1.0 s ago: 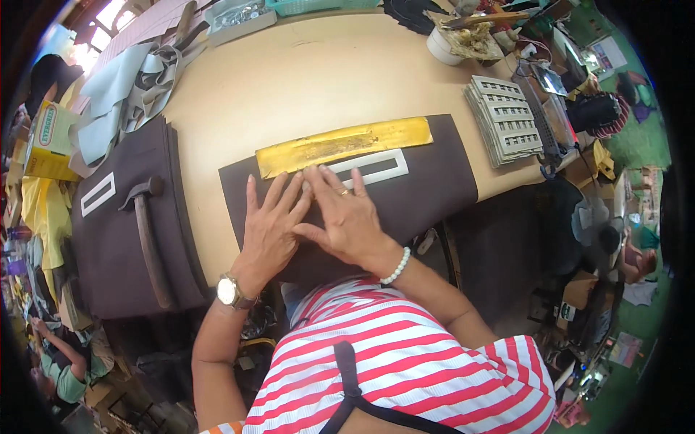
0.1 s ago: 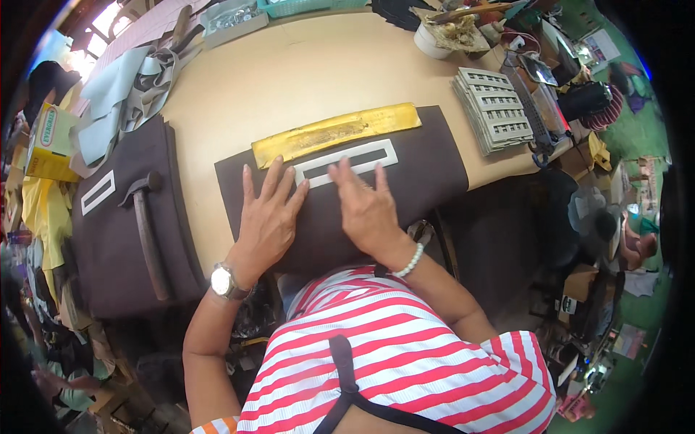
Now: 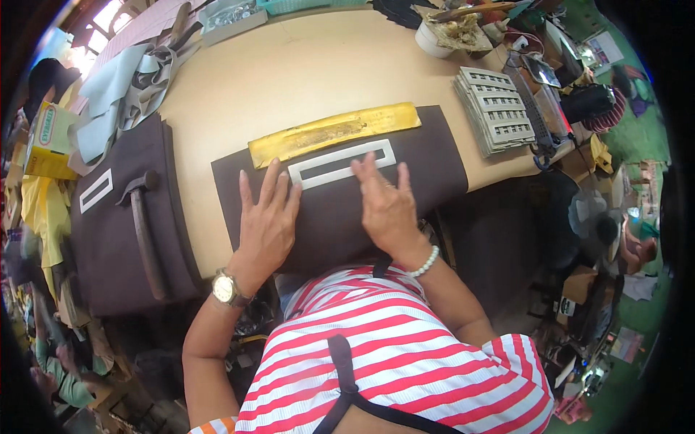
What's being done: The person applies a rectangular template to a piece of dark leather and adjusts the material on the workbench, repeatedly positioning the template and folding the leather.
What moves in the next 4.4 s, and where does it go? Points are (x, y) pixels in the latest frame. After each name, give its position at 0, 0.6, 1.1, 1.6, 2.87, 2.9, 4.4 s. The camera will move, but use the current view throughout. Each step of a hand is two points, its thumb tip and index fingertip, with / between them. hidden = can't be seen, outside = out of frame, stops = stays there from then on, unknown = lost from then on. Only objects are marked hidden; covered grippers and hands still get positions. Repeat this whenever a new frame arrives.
yellow rectangular template strip: (335, 132) (327, 98) (317, 69) stops
dark leather piece with white rectangular frame: (337, 201) (337, 201) (334, 195) (147, 314) (145, 236) (146, 236) (125, 221)
left hand: (283, 215)/(295, 184) (293, 214)/(291, 191) (276, 216)/(258, 190) (129, 379)/(104, 374) (100, 177)/(87, 182) (100, 177)/(86, 182) (120, 156)/(99, 167)
right hand: (370, 190)/(367, 158) (346, 105)/(338, 90) (446, 150)/(462, 143) (199, 194)/(192, 157) (166, 144)/(174, 112) (165, 144)/(173, 112) (154, 188)/(137, 150)

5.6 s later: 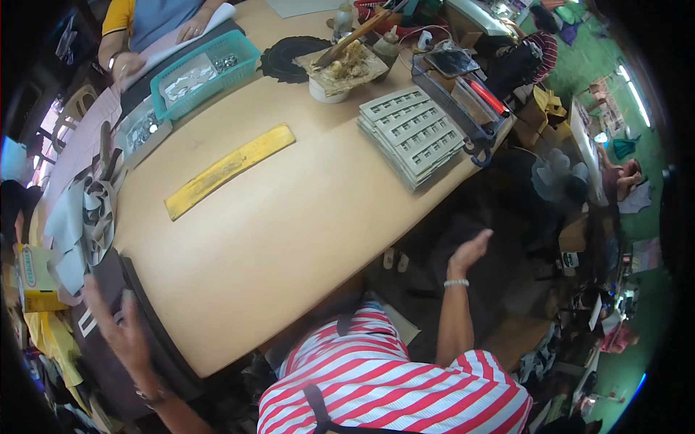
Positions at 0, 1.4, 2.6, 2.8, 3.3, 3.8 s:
yellow rectangular template strip: (228, 169) (228, 169) (228, 169) (230, 163) (243, 226) (254, 228)
plain dark leather piece: (483, 271) (255, 266) (260, 271) stops
left hand: (129, 297)/(94, 277) outside (280, 274)/(256, 248) (289, 280)/(260, 251) (294, 289)/(261, 262) (227, 284)/(201, 268)
right hand: (484, 228)/(481, 224) (318, 230)/(324, 192) (263, 184)/(264, 157) (235, 169)/(235, 145) (242, 203)/(242, 189) (337, 195)/(337, 173)

